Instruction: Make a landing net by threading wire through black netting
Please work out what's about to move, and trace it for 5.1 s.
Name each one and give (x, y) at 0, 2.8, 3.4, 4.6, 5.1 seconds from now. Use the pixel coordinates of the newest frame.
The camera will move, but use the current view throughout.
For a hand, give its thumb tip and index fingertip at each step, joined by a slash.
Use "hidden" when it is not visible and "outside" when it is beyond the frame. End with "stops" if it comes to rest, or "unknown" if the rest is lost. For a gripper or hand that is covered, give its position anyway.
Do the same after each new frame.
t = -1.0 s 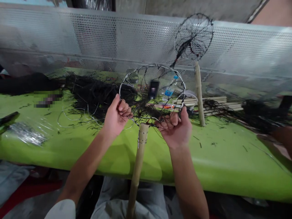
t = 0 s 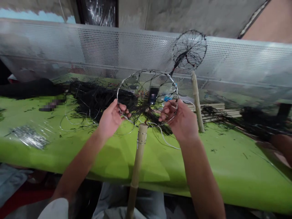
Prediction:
landing net with bamboo handle: (143, 124) (257, 25) (225, 55) (219, 57) (219, 57)
left hand: (116, 96)/(121, 108) (137, 137)/(140, 136) (126, 141)/(131, 144) (108, 111)/(109, 110) (104, 141)/(108, 138)
right hand: (176, 96)/(169, 106) (223, 103)/(220, 105) (202, 111)/(201, 111) (138, 146)/(127, 142) (129, 134)/(130, 136)

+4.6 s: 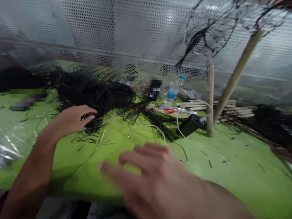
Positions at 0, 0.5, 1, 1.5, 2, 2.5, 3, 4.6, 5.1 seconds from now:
curved silver wire: hidden (112, 145) (116, 149) (139, 155) (127, 49) (129, 91) (120, 110) (128, 106) (92, 110)
curved silver wire: (98, 145) (98, 145) (98, 145) (98, 145) (98, 145) (98, 145) (101, 136) (30, 16) hidden
left hand: (93, 115)/(95, 112) (90, 153)/(96, 148) (82, 162)/(89, 154) (119, 166)/(127, 156) (86, 90)/(92, 101) (91, 119)/(95, 115) (98, 129)/(100, 123) (45, 32)/(53, 48) unknown
right hand: (130, 180)/(114, 171) (123, 142)/(124, 144) (137, 151)/(138, 153) (154, 157)/(156, 153) (162, 119)/(160, 133) (156, 112)/(154, 116) (113, 132)/(108, 133) (127, 124)/(128, 127) (88, 116)/(92, 115)

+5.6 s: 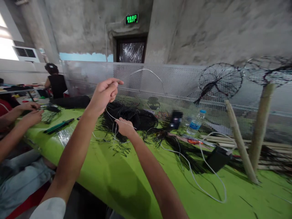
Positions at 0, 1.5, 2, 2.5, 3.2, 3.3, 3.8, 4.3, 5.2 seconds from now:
curved silver wire: (132, 73) (169, 121) (162, 129) (160, 127) (158, 117) (158, 113) (165, 108) (158, 115) (153, 81)
curved silver wire: hidden hidden hidden (160, 131) (159, 121) (158, 116) (165, 111) (158, 118) (146, 123)
left hand: (118, 83)/(123, 84) (149, 123)/(154, 126) (146, 133)/(149, 134) (152, 134)/(150, 132) (148, 130)/(148, 130) (146, 126)/(146, 124) (149, 118)/(150, 122) (145, 124)/(147, 126) (134, 99)/(137, 101)
right hand: (116, 127)/(116, 121) (186, 130)/(190, 139) (177, 140)/(173, 142) (169, 135)/(170, 134) (170, 127)/(172, 129) (172, 123)/(173, 125) (183, 120)/(182, 125) (178, 121)/(174, 121) (162, 129)/(158, 126)

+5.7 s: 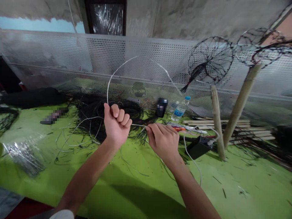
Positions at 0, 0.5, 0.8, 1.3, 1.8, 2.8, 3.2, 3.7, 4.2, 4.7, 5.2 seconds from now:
curved silver wire: (125, 62) (112, 77) (111, 85) (118, 80) (128, 98) (142, 107) (141, 99) (156, 88) (156, 91) (146, 89) (153, 88)
left hand: (106, 103)/(115, 118) (103, 110)/(118, 123) (107, 112)/(122, 124) (110, 97)/(113, 101) (114, 99)/(114, 105) (130, 103)/(129, 115) (118, 99)/(121, 106) (128, 106)/(127, 118) (131, 106)/(129, 120) (120, 106)/(126, 117) (130, 104)/(132, 107)
right hand: (147, 126)/(148, 130) (145, 122)/(145, 129) (142, 123)/(140, 130) (141, 126)/(138, 131) (139, 151)/(132, 145) (159, 117)/(164, 130) (161, 116)/(166, 131) (184, 109)/(186, 127) (186, 111)/(189, 125) (174, 114)/(178, 130) (183, 112)/(185, 129)

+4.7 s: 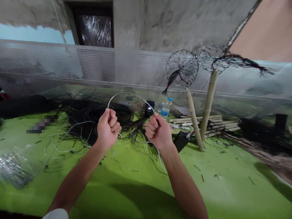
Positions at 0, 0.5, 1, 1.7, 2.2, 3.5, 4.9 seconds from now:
curved silver wire: (130, 93) (136, 92) (128, 80) (114, 79) (108, 80) (115, 158) (110, 134)
left hand: (108, 108)/(112, 117) (115, 106)/(118, 108) (100, 103)/(103, 106) (86, 104)/(90, 105) (88, 99)/(91, 102) (72, 143)/(72, 136) (107, 156)/(114, 158)
right hand: (153, 112)/(157, 126) (159, 111)/(163, 124) (150, 112)/(154, 127) (135, 125)/(138, 137) (130, 134)/(132, 144) (143, 154)/(146, 158) (126, 143)/(131, 151)

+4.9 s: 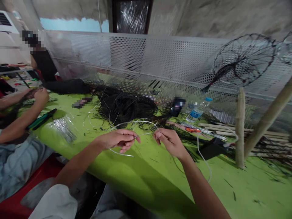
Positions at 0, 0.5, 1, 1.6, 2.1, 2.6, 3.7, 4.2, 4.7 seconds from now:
curved silver wire: (94, 108) (95, 115) (93, 51) (124, 57) (179, 76) (178, 62) (125, 102) (122, 94) (118, 111)
curved silver wire: (139, 121) (151, 103) (147, 98) (115, 114) (115, 114) (115, 114) (115, 114) (115, 114) hidden
curved silver wire: (136, 131) (136, 131) (136, 131) (136, 131) (136, 131) (136, 131) (147, 120) (159, 105) (171, 108)
left hand: (134, 139)/(139, 143) (104, 124)/(102, 126) (70, 56)/(73, 53) (105, 59)/(110, 60) (150, 94)/(151, 88) (135, 84)/(137, 91) (109, 104)/(112, 106) (107, 102)/(107, 103) (113, 106)/(111, 103)
right hand: (155, 133)/(157, 142) (179, 127)/(179, 136) (169, 121)/(170, 129) (129, 108)/(127, 111) (201, 108)/(196, 115) (204, 104)/(198, 110) (165, 147)/(168, 150) (202, 142)/(197, 144) (207, 145)/(202, 147)

